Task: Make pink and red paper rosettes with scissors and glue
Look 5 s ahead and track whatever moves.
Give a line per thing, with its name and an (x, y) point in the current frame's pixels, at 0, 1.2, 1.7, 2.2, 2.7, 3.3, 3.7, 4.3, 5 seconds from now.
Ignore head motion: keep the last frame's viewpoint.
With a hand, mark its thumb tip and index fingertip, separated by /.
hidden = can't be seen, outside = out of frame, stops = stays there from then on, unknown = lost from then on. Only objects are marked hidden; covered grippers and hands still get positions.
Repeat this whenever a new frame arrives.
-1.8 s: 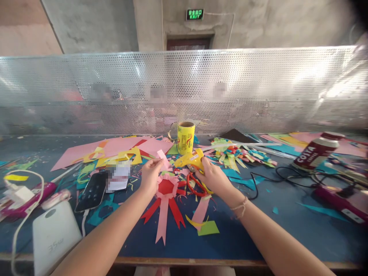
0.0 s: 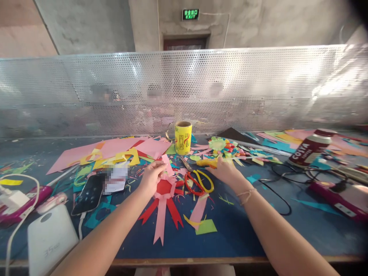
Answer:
small pink paper strip: (166, 163) (178, 169) (180, 170) (181, 170) (181, 171) (183, 174) (184, 174) (183, 173) (184, 171)
left hand: (169, 165)/(165, 165) (179, 172)/(177, 170) (180, 172)/(178, 172) (180, 172)/(180, 172) (182, 173)/(179, 174) (186, 175)/(182, 176) (186, 176)/(182, 177) (185, 176)/(181, 176) (186, 177)/(179, 176)
right hand: (207, 166)/(214, 159) (181, 172)/(184, 177) (181, 173)/(185, 177) (181, 172)/(185, 177) (182, 172)/(187, 173) (182, 171)/(186, 172) (182, 171)/(185, 172) (183, 170)/(187, 172) (184, 168)/(187, 169)

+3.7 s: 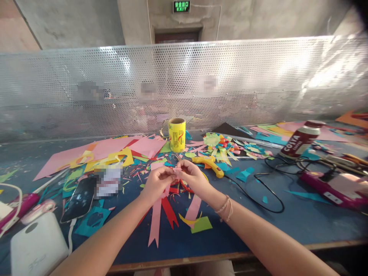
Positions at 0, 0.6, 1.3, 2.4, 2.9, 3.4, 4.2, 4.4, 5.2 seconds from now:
yellow hot glue gun: (206, 162) (206, 162) (206, 162) (206, 162) (206, 161) (206, 152) (192, 150) (192, 150) (197, 149)
small pink paper strip: (177, 173) (177, 172) (177, 170) (173, 167) (168, 164) (169, 164) (170, 166) (170, 166) (167, 163)
left hand: (180, 175)/(176, 175) (179, 174)/(175, 175) (179, 175)/(173, 174) (174, 172)/(170, 172) (170, 168)/(165, 168) (170, 168)/(166, 170) (173, 170)/(168, 172) (173, 170)/(168, 172) (168, 168)/(165, 168)
right hand: (175, 170)/(179, 171) (176, 169)/(180, 170) (178, 167)/(181, 168) (187, 164)/(186, 161) (202, 165)/(209, 168) (206, 156)/(209, 159) (195, 158)/(198, 156) (194, 159)/(198, 156) (200, 157)/(204, 153)

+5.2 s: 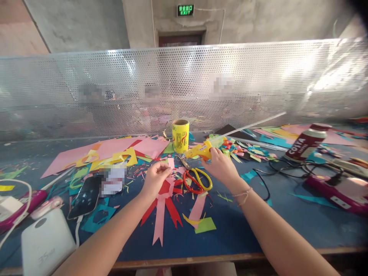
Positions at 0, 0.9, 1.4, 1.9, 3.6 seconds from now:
yellow hot glue gun: (201, 150) (196, 150) (197, 150) (214, 160) (223, 163)
small pink paper strip: (171, 163) (173, 165) (171, 164) (173, 159) (192, 157)
left hand: (173, 168)/(169, 168) (175, 170)/(171, 170) (173, 169)/(170, 169) (176, 173)/(176, 164) unknown
right hand: (204, 158)/(208, 154) (199, 158)/(202, 154) (200, 158)/(202, 154) (206, 159)/(211, 155) (194, 157)/(195, 156)

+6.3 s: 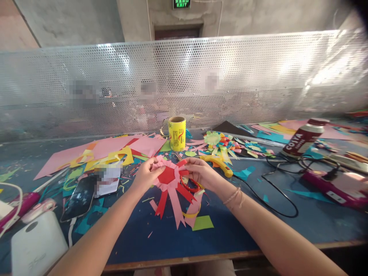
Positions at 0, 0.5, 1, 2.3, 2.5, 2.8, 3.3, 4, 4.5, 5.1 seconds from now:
pink and red paper rosette: (167, 176) (172, 174) (173, 172) (176, 176) (176, 176) (173, 171) (169, 175) (169, 178) (168, 175) (170, 175)
left hand: (165, 166)/(161, 165) (165, 178)/(164, 179) (164, 180)/(167, 181) (168, 180)/(172, 184) (168, 179)/(171, 183) (166, 171)/(165, 165) (167, 166)/(160, 159) (167, 171)/(162, 160) (166, 168)/(161, 159) (167, 168)/(164, 157)
right hand: (183, 168)/(182, 164) (189, 182)/(183, 172) (189, 184)/(181, 179) (188, 188)/(182, 182) (189, 187)/(183, 182) (184, 174)/(185, 161) (184, 165)/(184, 158) (186, 169)/(187, 167) (185, 170)/(184, 163) (180, 170)/(182, 165)

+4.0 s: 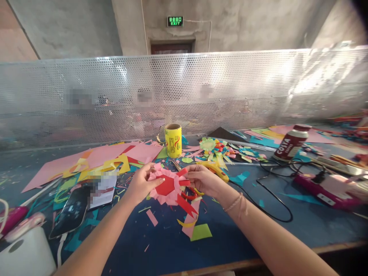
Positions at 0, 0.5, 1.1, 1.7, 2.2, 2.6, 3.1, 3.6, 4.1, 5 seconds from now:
pink and red paper rosette: (166, 186) (165, 183) (167, 182) (167, 178) (167, 172) (169, 174) (167, 173) (168, 174) (160, 180) (160, 183)
left hand: (164, 178)/(159, 167) (162, 176)/(157, 166) (163, 175)/(161, 164) (162, 172)/(158, 166) (161, 170)/(156, 169) (162, 173)/(158, 171) (162, 173)/(158, 169) (161, 174)/(157, 170) (154, 177)/(153, 175) (151, 179)/(152, 174)
right hand: (183, 175)/(184, 173) (181, 176)/(180, 170) (176, 177)/(178, 172) (176, 175)/(180, 170) (183, 165)/(185, 165) (179, 174)/(183, 168) (178, 172)/(181, 168) (178, 174)/(183, 170) (185, 173)/(185, 167) (187, 175)/(182, 173)

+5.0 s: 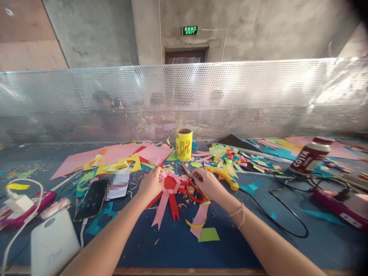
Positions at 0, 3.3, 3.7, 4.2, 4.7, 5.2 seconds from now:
yellow-handled scissors: (197, 184) (193, 177) (194, 178) (191, 177) (192, 176) (192, 173)
left hand: (161, 179)/(163, 174) (150, 156)/(153, 151) (149, 164)/(146, 163) (150, 167)/(148, 163) (146, 162)/(147, 164) (144, 158)/(147, 155)
right hand: (197, 179)/(192, 177) (195, 188)/(195, 181) (202, 192)/(198, 183) (196, 186)/(195, 175) (196, 185)/(195, 173) (196, 184)/(194, 171)

